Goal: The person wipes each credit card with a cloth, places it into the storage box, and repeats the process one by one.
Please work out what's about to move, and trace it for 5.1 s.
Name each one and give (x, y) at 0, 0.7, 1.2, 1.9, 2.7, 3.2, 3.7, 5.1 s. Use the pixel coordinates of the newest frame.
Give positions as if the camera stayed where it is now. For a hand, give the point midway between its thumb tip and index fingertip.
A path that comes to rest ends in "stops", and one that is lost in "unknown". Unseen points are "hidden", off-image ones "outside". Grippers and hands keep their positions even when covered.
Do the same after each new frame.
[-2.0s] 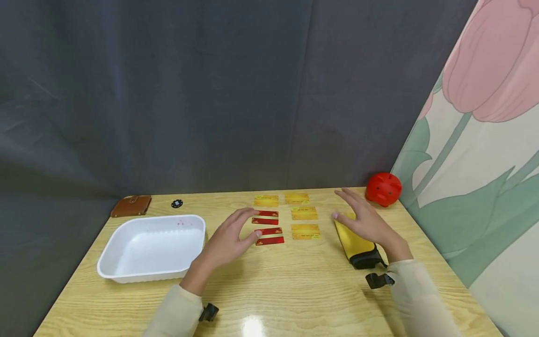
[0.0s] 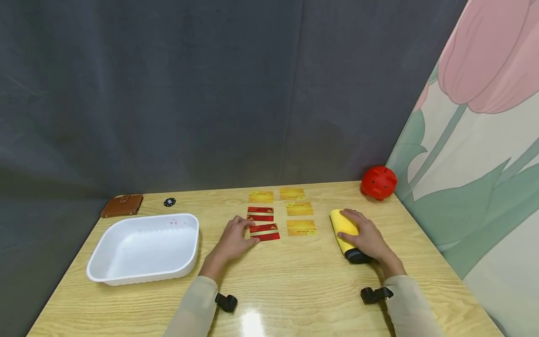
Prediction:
yellow and black cloth: (349, 236) (349, 235) (340, 225) (289, 226) (279, 232) (296, 225) (306, 218) (308, 217)
red credit card: (264, 232) (266, 227) (266, 219) (262, 214) (259, 215) (266, 212) (268, 214) (259, 206)
left hand: (264, 232) (266, 225) (265, 221) (264, 213) (266, 211) (265, 211) (264, 213) (256, 210)
right hand: (345, 223) (347, 222) (336, 210) (288, 211) (276, 218) (293, 210) (304, 203) (306, 202)

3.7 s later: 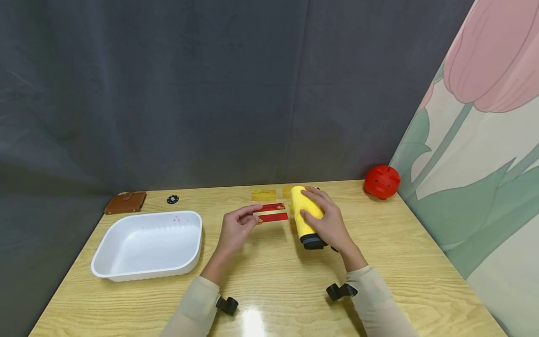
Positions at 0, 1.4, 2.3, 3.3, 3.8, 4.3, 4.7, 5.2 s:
yellow and black cloth: (309, 217) (311, 216) (308, 217) (284, 231) (294, 225) (314, 213) (329, 216) (338, 219)
red credit card: (271, 213) (262, 205) (266, 206) (262, 212) (270, 212) (270, 202) (229, 196) (181, 212)
left hand: (267, 212) (259, 208) (262, 208) (270, 209) (273, 210) (264, 203) (222, 198) (173, 213)
right hand: (307, 202) (309, 201) (306, 201) (279, 219) (291, 210) (312, 199) (327, 201) (337, 204)

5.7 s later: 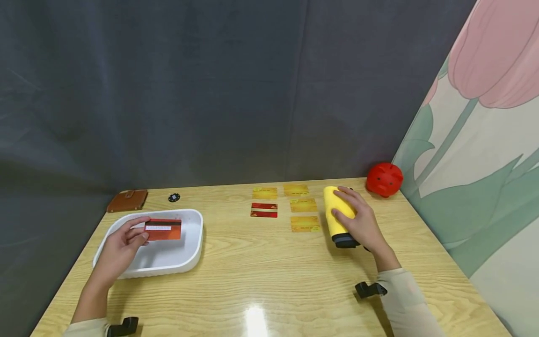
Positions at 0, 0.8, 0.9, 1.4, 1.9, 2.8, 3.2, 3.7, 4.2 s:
red credit card: (163, 229) (170, 233) (170, 233) (176, 235) (172, 231) (175, 238) stops
left hand: (154, 226) (163, 225) (163, 225) (170, 229) (165, 227) (204, 210) (255, 205) (263, 204) (263, 209)

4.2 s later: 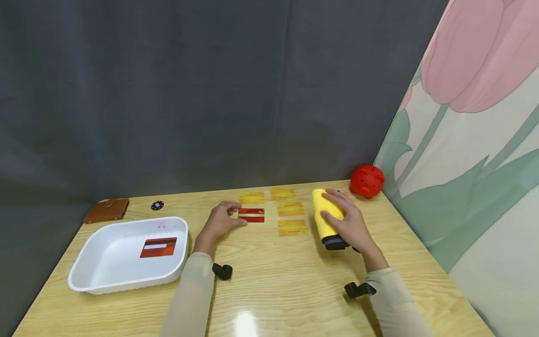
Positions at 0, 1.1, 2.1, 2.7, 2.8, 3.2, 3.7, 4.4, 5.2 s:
yellow and black cloth: (330, 219) (320, 218) (277, 220) (287, 215) (292, 212) (302, 206) (301, 205) (300, 206) (286, 215)
red credit card: (251, 215) (255, 208) (255, 206) (260, 203) stops
left hand: (251, 213) (250, 206) (262, 205) (261, 205) (261, 204) (256, 205) (254, 202) (250, 197) (258, 203)
right hand: (328, 204) (317, 204) (273, 208) (283, 201) (289, 198) (301, 192) (301, 191) (299, 193) (283, 202)

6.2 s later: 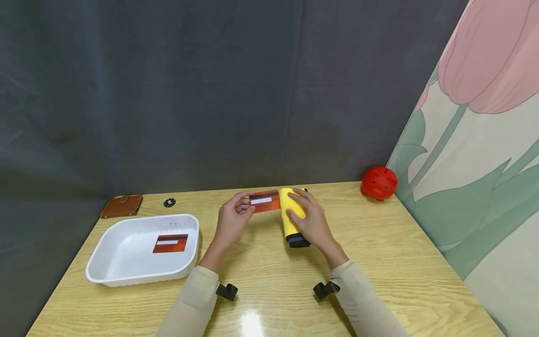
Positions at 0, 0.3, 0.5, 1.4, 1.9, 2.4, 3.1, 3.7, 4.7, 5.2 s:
yellow and black cloth: (295, 217) (300, 214) (302, 212) (310, 209) (311, 210) (311, 210) (311, 211) (315, 208) (323, 204) (328, 203)
red credit card: (264, 200) (263, 197) (261, 196) (169, 210) (170, 234) (177, 238) (177, 236) (178, 246) stops
left hand: (262, 201) (258, 198) (257, 197) (161, 211) (163, 231) (172, 232) (169, 231) (170, 230) (268, 200) (258, 196)
right hand: (293, 203) (298, 200) (300, 198) (309, 195) (310, 195) (309, 196) (310, 195) (313, 194) (323, 189) (329, 188)

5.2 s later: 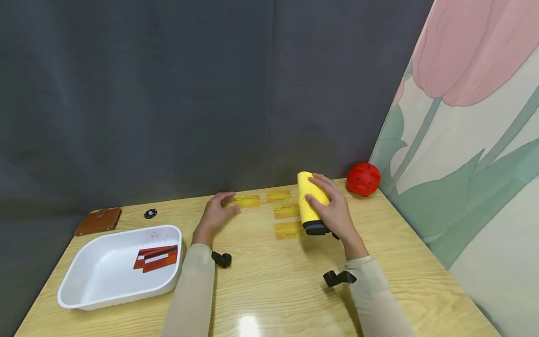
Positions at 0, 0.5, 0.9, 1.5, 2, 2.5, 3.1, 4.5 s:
yellow and black cloth: (313, 203) (313, 204) (313, 204) (308, 205) (307, 204) (303, 206) (286, 215) (287, 218)
yellow credit card: (248, 201) (248, 201) (246, 202) (243, 201) (253, 201) (248, 212) (247, 206) (253, 211)
left hand: (243, 200) (246, 200) (246, 204) (243, 200) (251, 204) (246, 212) (244, 208) (251, 210)
right hand: (313, 188) (313, 189) (313, 189) (307, 191) (305, 190) (301, 191) (282, 201) (283, 204)

